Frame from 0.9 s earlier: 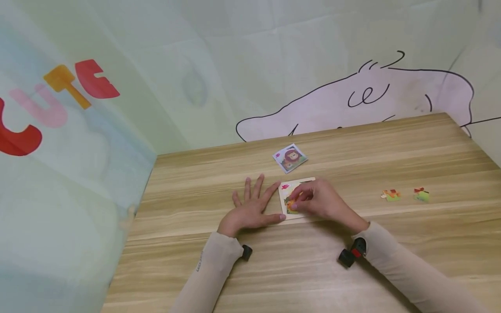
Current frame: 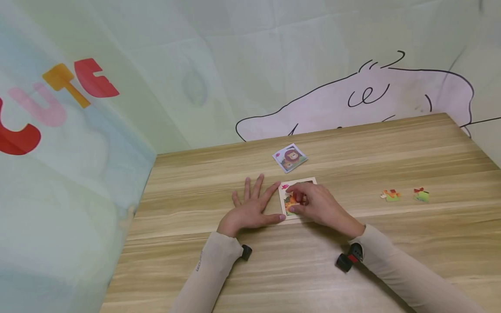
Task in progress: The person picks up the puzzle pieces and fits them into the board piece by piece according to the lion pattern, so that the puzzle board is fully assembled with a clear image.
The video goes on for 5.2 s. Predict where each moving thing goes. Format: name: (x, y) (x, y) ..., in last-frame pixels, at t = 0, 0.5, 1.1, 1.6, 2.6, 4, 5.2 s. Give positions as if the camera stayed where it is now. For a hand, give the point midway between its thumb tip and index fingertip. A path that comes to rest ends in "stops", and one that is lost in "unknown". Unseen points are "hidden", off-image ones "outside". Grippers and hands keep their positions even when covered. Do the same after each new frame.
orange and green puzzle piece: (391, 195) (391, 195) (391, 195) (391, 195) (370, 189) (308, 200) (302, 207)
right hand: (279, 201) (280, 200) (312, 171) (372, 181) (360, 185) (300, 197) (293, 204)

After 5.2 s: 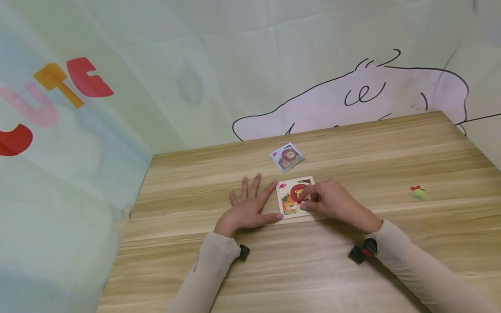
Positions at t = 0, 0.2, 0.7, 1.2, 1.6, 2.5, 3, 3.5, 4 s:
green and red puzzle piece: (418, 191) (418, 191) (418, 191) (418, 191) (418, 191) (418, 191) (418, 190) (413, 190) (397, 182)
right hand: (291, 203) (291, 203) (292, 202) (312, 191) (336, 185) (399, 179) (406, 185) (401, 184) (382, 176)

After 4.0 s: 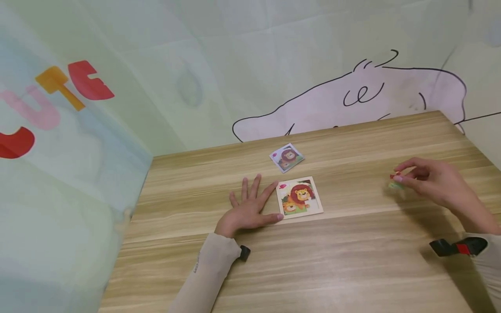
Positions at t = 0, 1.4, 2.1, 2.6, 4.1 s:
green and red puzzle piece: (396, 181) (333, 187) (316, 198) (312, 202) hidden
right hand: (381, 175) (320, 183) (305, 193) (301, 198) unknown

